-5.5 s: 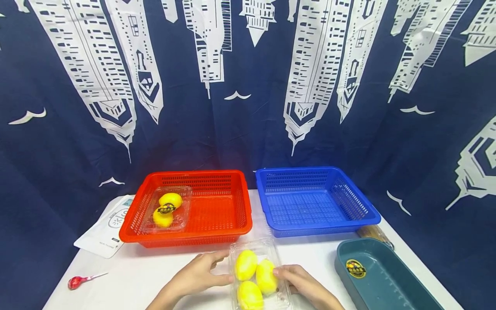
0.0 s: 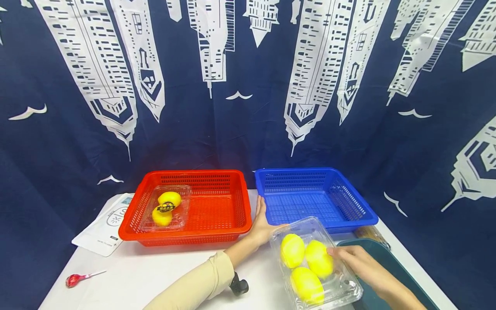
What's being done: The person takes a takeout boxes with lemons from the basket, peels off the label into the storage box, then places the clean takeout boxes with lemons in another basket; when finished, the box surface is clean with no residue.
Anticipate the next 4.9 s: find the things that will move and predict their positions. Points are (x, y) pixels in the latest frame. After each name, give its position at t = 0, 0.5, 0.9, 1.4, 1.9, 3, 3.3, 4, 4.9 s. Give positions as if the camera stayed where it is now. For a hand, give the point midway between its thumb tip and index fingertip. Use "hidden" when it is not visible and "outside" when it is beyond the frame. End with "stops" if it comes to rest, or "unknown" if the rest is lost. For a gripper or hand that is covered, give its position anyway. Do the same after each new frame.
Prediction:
clear plastic box with three lemons: (313, 263) (321, 241) (327, 217) (327, 200) (326, 188) (327, 198) stops
right hand: (333, 256) (338, 232) (344, 208) (345, 190) (343, 180) (342, 193) (344, 191) (346, 192) (341, 192)

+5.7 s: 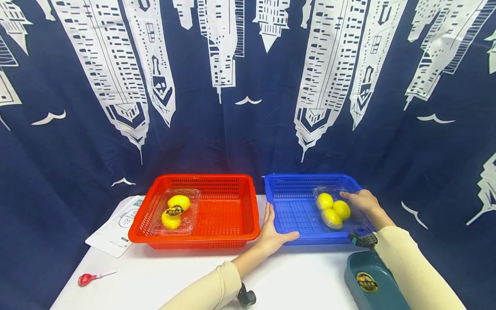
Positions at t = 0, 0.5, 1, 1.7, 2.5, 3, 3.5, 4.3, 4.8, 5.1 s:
left hand: (289, 217) (291, 218) (293, 225) (255, 208) (168, 212) (152, 216) (154, 219) stops
right hand: (353, 198) (341, 193) (323, 195) (291, 203) (270, 210) (264, 212) (257, 209) (236, 201) (226, 200) (217, 195)

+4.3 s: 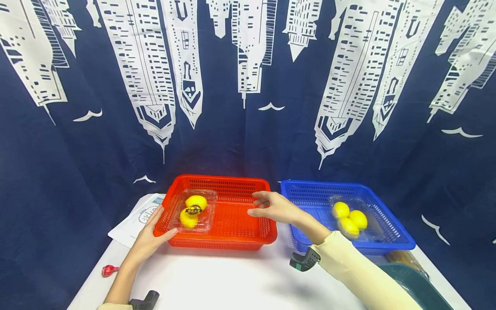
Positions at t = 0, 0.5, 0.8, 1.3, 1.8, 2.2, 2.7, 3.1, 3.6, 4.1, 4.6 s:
labeled clear plastic box with two lemons: (194, 211) (194, 211) (194, 211) (194, 211) (194, 211) (193, 210) (195, 210) (195, 210) (196, 210) (198, 206) (206, 196)
right hand: (256, 204) (245, 203) (236, 198) (226, 201) (223, 202) (217, 209) (212, 209) (212, 208) (215, 205) (217, 199) (227, 190)

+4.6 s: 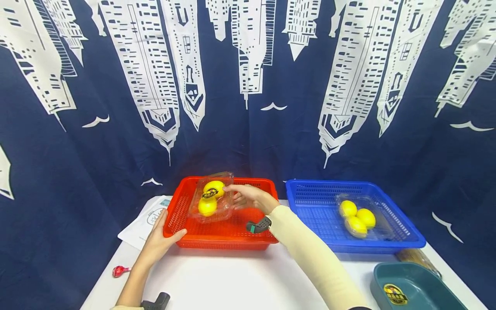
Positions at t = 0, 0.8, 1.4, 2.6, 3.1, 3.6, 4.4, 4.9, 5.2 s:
labeled clear plastic box with two lemons: (212, 197) (232, 206) (247, 216) (274, 249) (286, 268) (296, 282) (298, 296) stops
right hand: (232, 191) (262, 202) (268, 211) (299, 248) (311, 268) (319, 280) (322, 297) stops

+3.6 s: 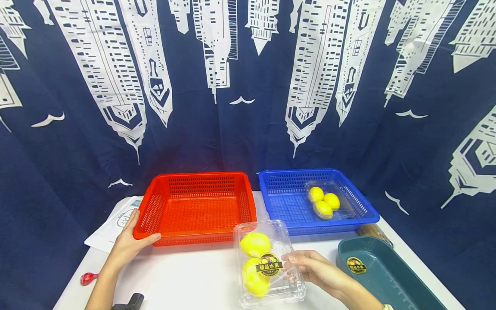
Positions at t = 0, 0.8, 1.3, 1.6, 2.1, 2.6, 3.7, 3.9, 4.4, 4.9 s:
labeled clear plastic box with two lemons: (268, 263) (271, 276) (272, 276) stops
right hand: (290, 259) (294, 274) (293, 275) (295, 274) stops

